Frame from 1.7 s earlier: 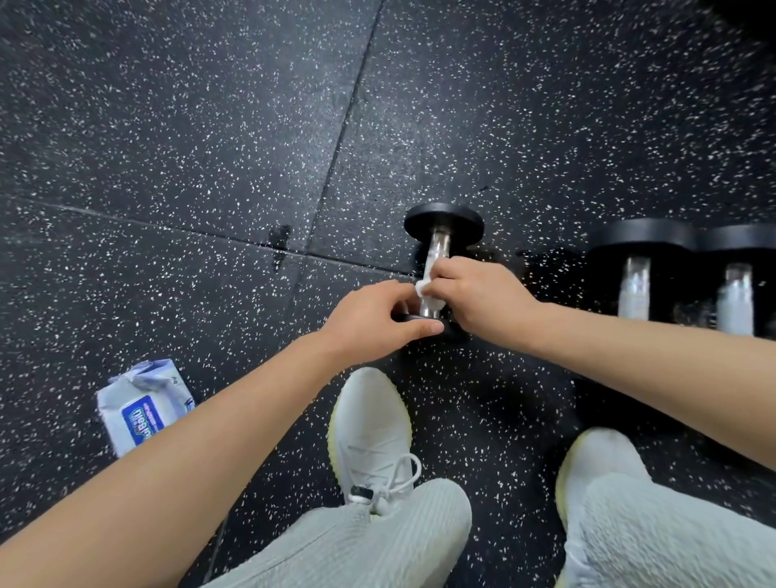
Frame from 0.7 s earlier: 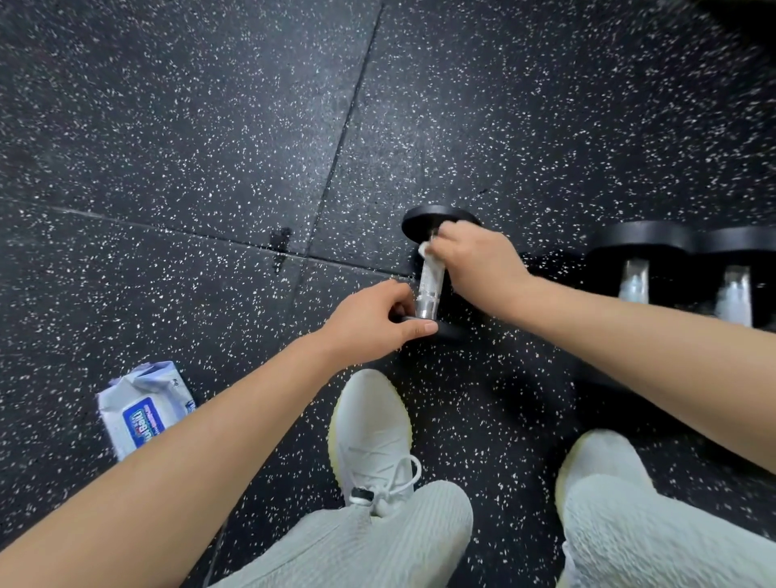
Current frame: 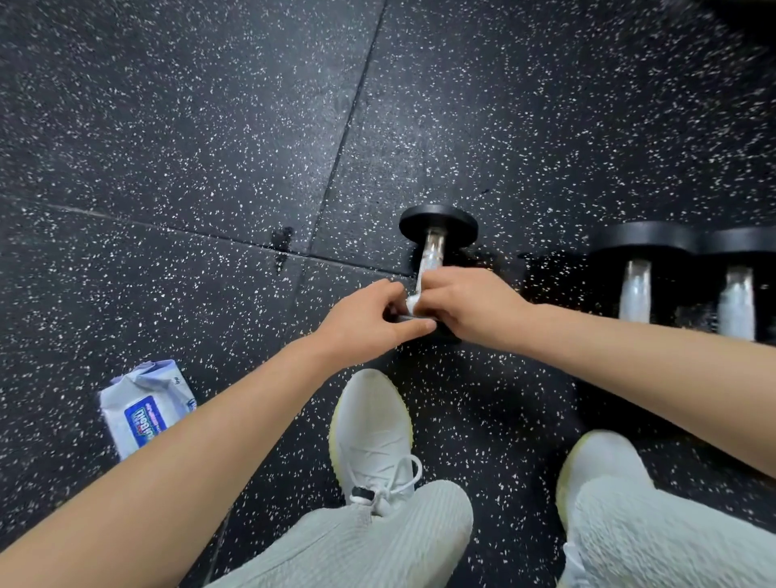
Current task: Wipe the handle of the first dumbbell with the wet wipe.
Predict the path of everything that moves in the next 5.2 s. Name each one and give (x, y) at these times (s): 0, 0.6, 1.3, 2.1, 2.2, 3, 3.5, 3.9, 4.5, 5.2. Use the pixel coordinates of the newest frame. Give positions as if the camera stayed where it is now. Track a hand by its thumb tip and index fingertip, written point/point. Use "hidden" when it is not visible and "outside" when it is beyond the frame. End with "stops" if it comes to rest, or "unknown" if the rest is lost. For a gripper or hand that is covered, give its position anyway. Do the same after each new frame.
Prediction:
small dumbbell with thin black plates: (430, 270) (420, 272) (419, 269) (414, 272) (415, 272) (408, 276) (412, 271) (414, 271) (413, 271) (402, 271)
crumpled white wet wipe: (413, 302) (427, 289) (410, 298) (404, 270) (403, 271) (395, 276) (404, 276) (401, 272) (403, 263) (397, 242)
left hand: (433, 323)/(399, 319) (428, 322)/(391, 315) (432, 322)/(391, 316) (426, 319)/(394, 319) (427, 320)/(395, 320) (416, 320)/(385, 317) (418, 320)/(385, 316) (424, 323)/(393, 317) (419, 319)/(387, 315) (398, 316)/(384, 306)
right hand: (433, 311)/(424, 315) (437, 288)/(425, 287) (428, 311)/(415, 309) (429, 286)/(413, 277) (434, 287)/(414, 279) (406, 281)/(399, 279) (417, 286)/(404, 282) (417, 284)/(404, 277) (418, 280)/(407, 269) (417, 256)/(409, 253)

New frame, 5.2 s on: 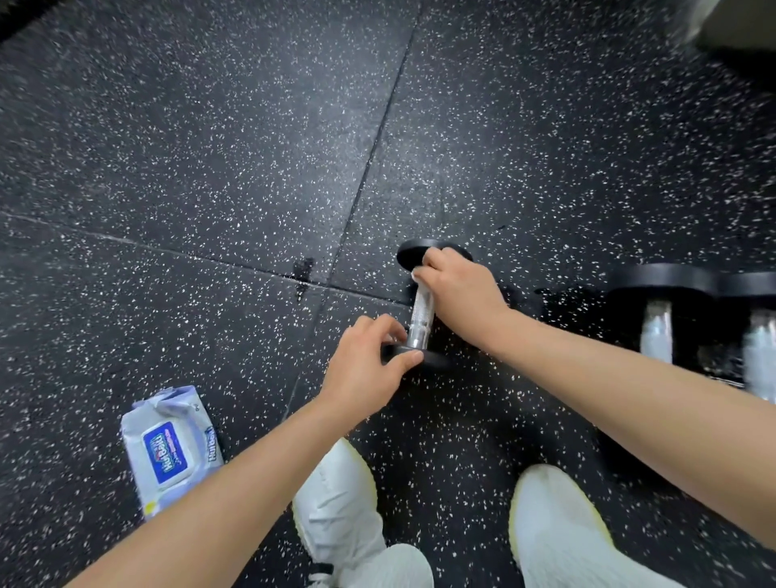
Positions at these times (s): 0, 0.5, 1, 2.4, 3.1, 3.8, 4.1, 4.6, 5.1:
small dumbbell with thin black plates: (423, 307) (415, 306) (409, 302) (398, 300) (393, 301) (393, 302) (392, 302) (387, 301) (383, 301)
crumpled white wet wipe: (417, 276) (408, 295) (398, 321) (385, 317) (380, 319) (390, 276) (385, 295) (386, 267) (381, 277)
left hand: (418, 351)/(405, 340) (424, 350)/(390, 347) (407, 349)/(382, 345) (401, 347)/(373, 341) (393, 345)/(362, 337) (392, 340)/(372, 337) (388, 339)/(373, 337) (382, 337)/(368, 338) (372, 337)/(357, 340)
right hand: (436, 291)/(429, 287) (422, 303)/(411, 300) (413, 330)/(396, 329) (414, 325)/(391, 322) (404, 330)/(386, 327) (409, 280)/(395, 278) (415, 301)/(396, 299) (414, 281)/(401, 276) (409, 287)/(389, 285)

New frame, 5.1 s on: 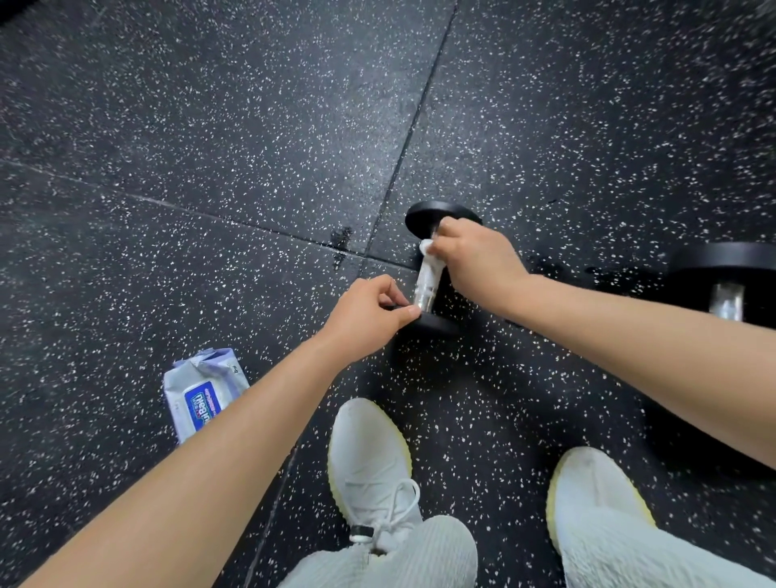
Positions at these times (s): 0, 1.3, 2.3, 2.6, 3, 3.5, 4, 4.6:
small dumbbell with thin black plates: (430, 272) (421, 269) (418, 268) (413, 267) (407, 266) (404, 263) (399, 264) (394, 262)
crumpled white wet wipe: (427, 247) (413, 263) (402, 278) (403, 267) (397, 267) (385, 294) (388, 276) (390, 241)
left hand: (417, 307)/(401, 311) (418, 310)/(393, 307) (431, 317)/(386, 303) (425, 312)/(381, 304) (409, 307)/(371, 303) (401, 304)/(371, 296) (403, 298)/(365, 298) (402, 302)/(375, 297)
right hand: (456, 259)/(434, 256) (436, 275)/(420, 275) (433, 292)/(422, 287) (428, 285)/(418, 282) (420, 279)/(405, 280) (414, 305)/(404, 309) (413, 285)/(396, 285) (413, 252)/(397, 250)

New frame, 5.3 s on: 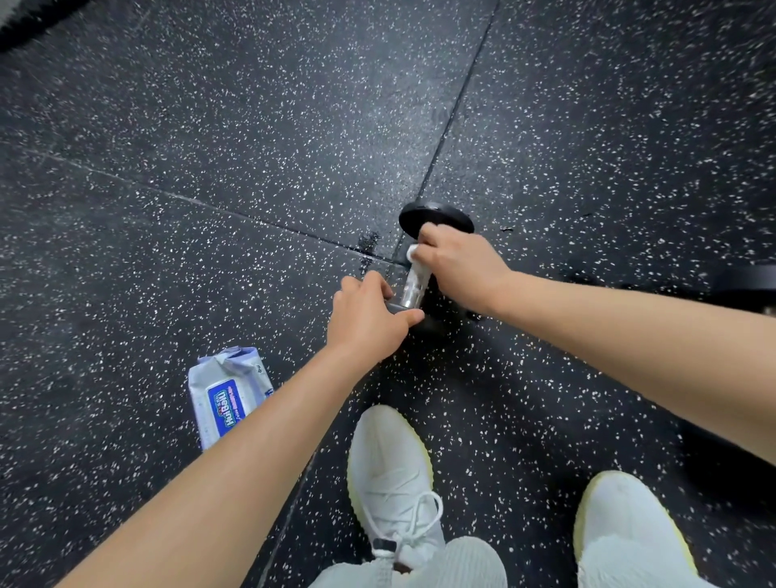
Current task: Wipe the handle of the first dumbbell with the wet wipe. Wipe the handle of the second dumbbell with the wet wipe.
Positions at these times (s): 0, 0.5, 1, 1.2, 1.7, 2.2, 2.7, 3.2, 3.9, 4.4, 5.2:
small dumbbell with thin black plates: (420, 270) (417, 267) (413, 267) (414, 266) (410, 268) (406, 265) (401, 266) (410, 265) stops
dumbbell with thick black heads: (761, 303) (761, 303) (761, 303) (761, 303) (761, 303) (761, 303) (761, 303) (761, 303) (761, 303) outside outside
crumpled white wet wipe: (413, 255) (416, 236) (404, 257) (399, 289) (410, 253) (407, 236) (395, 258) (504, 318) outside outside outside
left hand: (421, 310)/(388, 296) (409, 305)/(383, 297) (403, 302)/(379, 295) (400, 303)/(379, 297) (426, 311)/(382, 301) (407, 304)/(371, 294) (398, 302)/(366, 293) (403, 302)/(389, 296) outside (775, 462)/outside outside
right hand: (438, 260)/(425, 256) (437, 243)/(427, 240) (428, 269)/(416, 266) (432, 301)/(417, 302) (435, 260)/(417, 261) (432, 244)/(417, 243) (414, 274)/(406, 272) (525, 316)/(503, 317) outside outside outside

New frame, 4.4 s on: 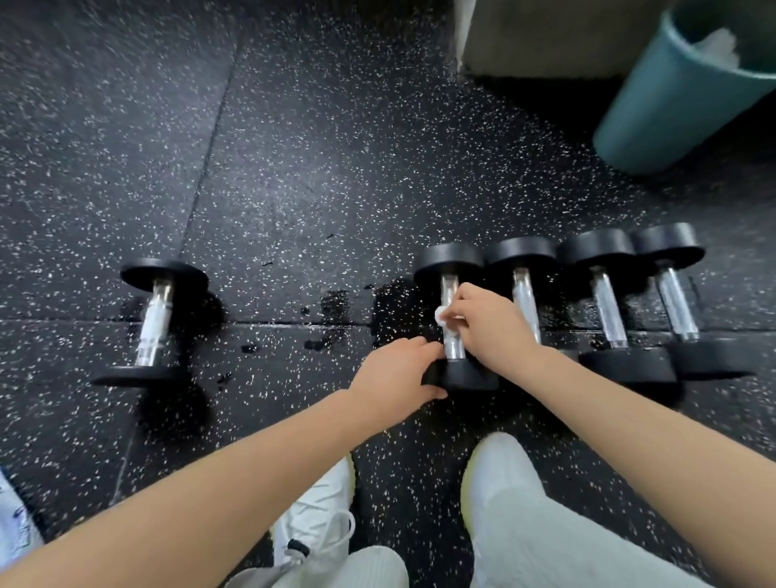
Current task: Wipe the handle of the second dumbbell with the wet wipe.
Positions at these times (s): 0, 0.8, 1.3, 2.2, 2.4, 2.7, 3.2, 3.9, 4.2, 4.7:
dumbbell with thick black heads: (452, 318) (462, 316) (460, 317) (458, 319) (450, 313) (454, 316) (450, 316) (441, 315) (435, 315) (430, 315)
crumpled white wet wipe: (443, 316) (443, 283) (441, 294) (443, 301) (448, 347) (440, 302) (439, 287) (438, 319) (428, 296) (430, 301)
left hand: (447, 388)/(446, 352) (448, 385)/(447, 355) (446, 385)/(444, 355) (466, 381)/(444, 357) (461, 382)/(442, 358) (465, 385)/(434, 367) (457, 375)/(425, 364) (440, 389)/(425, 364) (433, 388)/(424, 361) (431, 388)/(420, 362)
right hand: (452, 321)/(446, 323) (466, 304)/(455, 301) (461, 309)/(452, 314) (464, 308)/(449, 310) (466, 352)/(453, 357) (452, 309)/(442, 308) (452, 297)/(441, 296) (471, 336)/(451, 330) (442, 308)/(436, 307) (436, 306)/(434, 307)

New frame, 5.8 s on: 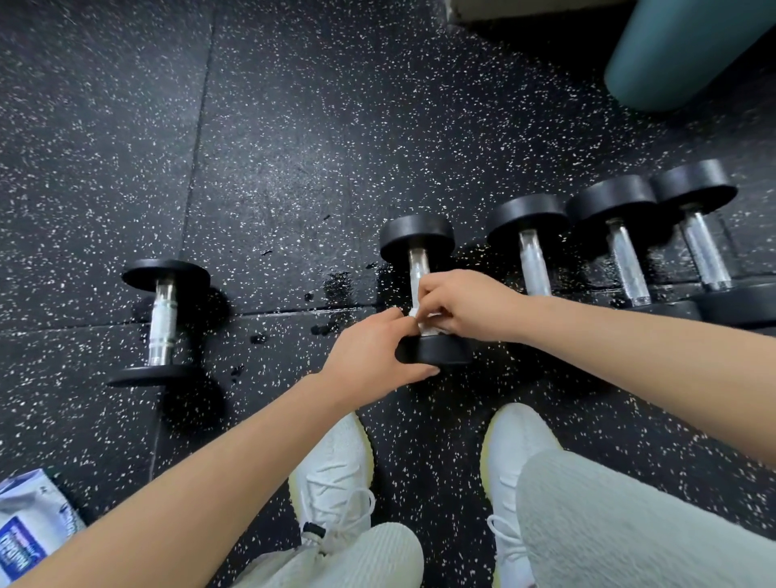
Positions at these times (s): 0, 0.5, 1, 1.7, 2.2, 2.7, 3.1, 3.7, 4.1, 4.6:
dumbbell with thick black heads: (422, 291) (422, 291) (419, 292) (412, 292) (406, 293) (400, 293) (399, 294) stops
crumpled white wet wipe: (417, 316) (414, 309) (410, 288) (408, 298) (405, 293) (407, 296) (398, 288) (400, 324) stops
left hand: (438, 366)/(423, 337) (437, 366)/(421, 338) (445, 364)/(415, 341) (433, 364)/(417, 344) (425, 367)/(406, 342) (417, 368)/(406, 340) (415, 369)/(400, 341) (413, 370)/(399, 339) (411, 371)/(394, 343) (411, 369)/(388, 345)
right hand: (425, 328)/(420, 328) (424, 315)/(417, 317) (430, 293)/(413, 294) (421, 306)/(413, 303) (430, 307)/(418, 304) (417, 300)/(418, 302) (410, 294)/(401, 294) (417, 333)/(407, 338) (413, 332)/(403, 335) (414, 329)/(402, 333)

